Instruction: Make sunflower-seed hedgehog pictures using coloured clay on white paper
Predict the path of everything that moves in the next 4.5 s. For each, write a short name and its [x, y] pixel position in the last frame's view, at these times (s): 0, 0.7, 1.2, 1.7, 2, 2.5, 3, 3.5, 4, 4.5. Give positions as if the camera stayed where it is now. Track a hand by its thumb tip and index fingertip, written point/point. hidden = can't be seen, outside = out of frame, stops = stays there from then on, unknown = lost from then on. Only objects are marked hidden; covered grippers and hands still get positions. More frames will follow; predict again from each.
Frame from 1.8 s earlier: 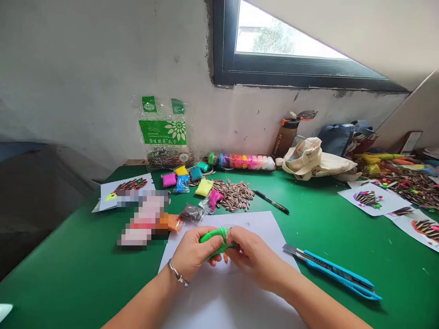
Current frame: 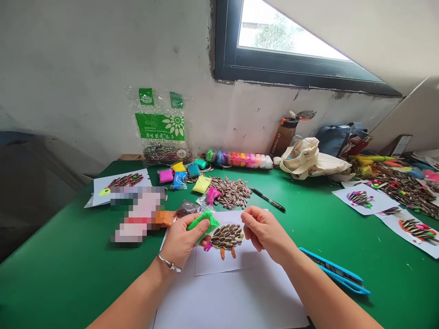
green clay packet: [205, 225] [204, 224] [202, 223] [203, 223] [204, 223] [203, 222] [203, 222] [201, 224] [195, 219] [196, 220]
pale yellow clay packet: [202, 184] [202, 184] [202, 184] [202, 184] [202, 184] [202, 184] [202, 184] [202, 184] [197, 185] [201, 195]
small green clay piece: hidden hidden hidden [240, 222] [237, 228] [236, 230] stops
left hand: [214, 221]/[212, 221] [213, 220]/[210, 219] [211, 219]/[208, 218] [211, 218]/[208, 217] [211, 218]/[208, 218] [211, 218]/[208, 217] [211, 218]/[208, 216] [205, 213]/[206, 218] [201, 211]/[204, 216] [200, 210]/[204, 219]
right hand: [241, 213]/[245, 225] [247, 207]/[255, 221] [239, 220]/[243, 229] [241, 224]/[237, 224] [239, 227]/[236, 234] [243, 232]/[233, 235] [246, 232]/[238, 240] [240, 214]/[234, 220] [196, 182]/[203, 178] unknown

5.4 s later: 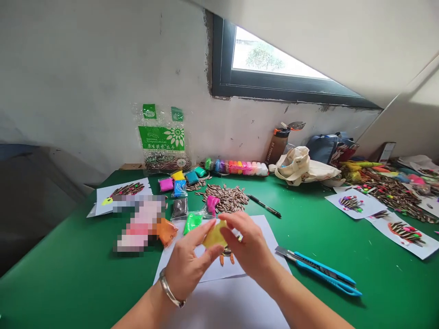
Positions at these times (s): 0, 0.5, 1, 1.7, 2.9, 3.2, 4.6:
pale yellow clay packet: [216, 237] [213, 239] [209, 249] [206, 258] [207, 250] [208, 249] [205, 245]
left hand: [219, 245]/[217, 221] [218, 241]/[222, 233] [217, 234]/[223, 238] [218, 238]/[224, 248] [216, 234]/[216, 244] [217, 233]/[217, 243] [211, 231]/[212, 234]
right hand: [229, 227]/[220, 218] [226, 240]/[229, 243] [228, 247]/[214, 247] [232, 248]/[215, 244] [232, 225]/[231, 220] [230, 223]/[235, 236] [234, 218]/[238, 229]

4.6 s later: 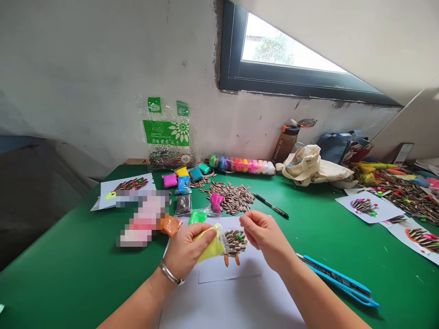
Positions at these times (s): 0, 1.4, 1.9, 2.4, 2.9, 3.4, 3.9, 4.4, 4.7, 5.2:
pale yellow clay packet: [211, 245] [201, 224] stops
small yellow clay piece: hidden hidden hidden hidden hidden hidden hidden hidden [240, 220] [237, 231]
left hand: [217, 230]/[217, 233] [221, 229]/[225, 231] [218, 228]/[227, 227] [197, 215]/[227, 214] [200, 218]/[233, 219] [222, 235]/[230, 231] [226, 237]/[230, 246] [225, 233]/[232, 244] [215, 223]/[219, 229] [216, 224]/[219, 230]
right hand: [240, 217]/[245, 229] [234, 229]/[234, 236] [214, 259]/[213, 224] [204, 276]/[211, 224] [212, 259]/[216, 217] [220, 252]/[215, 220] [223, 243]/[216, 243] [226, 241]/[219, 247] [242, 223]/[239, 223] [241, 227]/[246, 241]

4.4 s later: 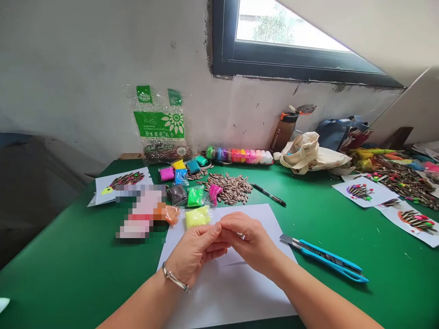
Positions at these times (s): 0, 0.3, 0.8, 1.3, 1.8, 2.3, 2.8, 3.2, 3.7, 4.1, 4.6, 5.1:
orange clay packet: [168, 214] [168, 214] [168, 214] [168, 214] [168, 214] [168, 214] [168, 214] [168, 214] [168, 214] [168, 214] [177, 217] [185, 211]
small yellow clay piece: hidden [237, 210] [234, 220] [229, 226] stops
left hand: [222, 223]/[229, 233] [211, 214]/[216, 220] [213, 214]/[216, 220] [214, 216]/[216, 220] [214, 215]/[217, 221] [217, 220]/[220, 227] [218, 235]/[226, 229] [220, 237]/[227, 236] [220, 238]/[226, 234] [214, 230]/[219, 224] [174, 219]/[177, 208] [182, 212]/[187, 206]
right hand: [223, 230]/[216, 236] [239, 212]/[236, 212] [238, 216]/[243, 229] [235, 225]/[236, 240] [234, 226]/[232, 238] [233, 226]/[233, 238] [229, 227]/[232, 233] [231, 225]/[230, 237] [238, 225]/[234, 235] [242, 219]/[233, 221] [243, 217]/[235, 220] [243, 216]/[236, 219]

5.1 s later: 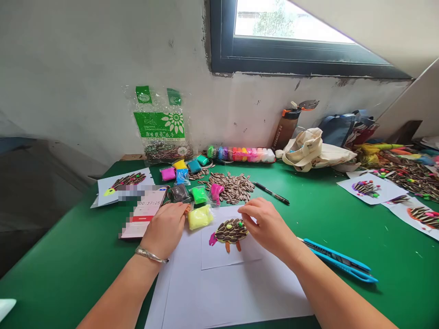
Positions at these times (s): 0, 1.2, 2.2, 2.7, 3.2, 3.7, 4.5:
magenta clay packet: [216, 192] [216, 192] [215, 194] [214, 191] [208, 223] [208, 232] [213, 232]
left hand: [184, 212]/[189, 206] [199, 218]/[200, 203] [204, 232]/[212, 234] unknown
right hand: [246, 215]/[239, 219] [230, 200]/[226, 206] [222, 195]/[214, 193] [218, 188]/[217, 189] [212, 218]/[210, 228] [230, 223]/[222, 221] [229, 228]/[228, 230]

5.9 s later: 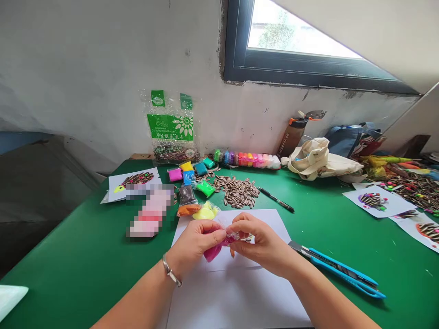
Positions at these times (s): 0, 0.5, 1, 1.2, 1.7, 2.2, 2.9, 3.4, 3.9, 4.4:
magenta clay packet: [216, 247] [213, 254] [215, 262] [217, 262] [214, 256] [214, 252] [217, 252] [206, 233] [204, 227] [207, 224]
left hand: [230, 230]/[228, 243] [235, 244]/[232, 255] [237, 256]/[233, 268] [236, 257]/[232, 269] [234, 248]/[228, 259] [234, 243]/[228, 252] [235, 246]/[229, 256] [224, 222]/[220, 233] [210, 210]/[201, 198] [206, 213]/[206, 199]
right hand: [231, 243]/[227, 240] [231, 241]/[226, 248] [238, 255]/[239, 261] [239, 259]/[239, 258] [234, 247]/[232, 256] [235, 244]/[236, 249] [240, 251]/[242, 249] [251, 213]/[250, 221] [251, 213]/[250, 214] [254, 206]/[251, 208]

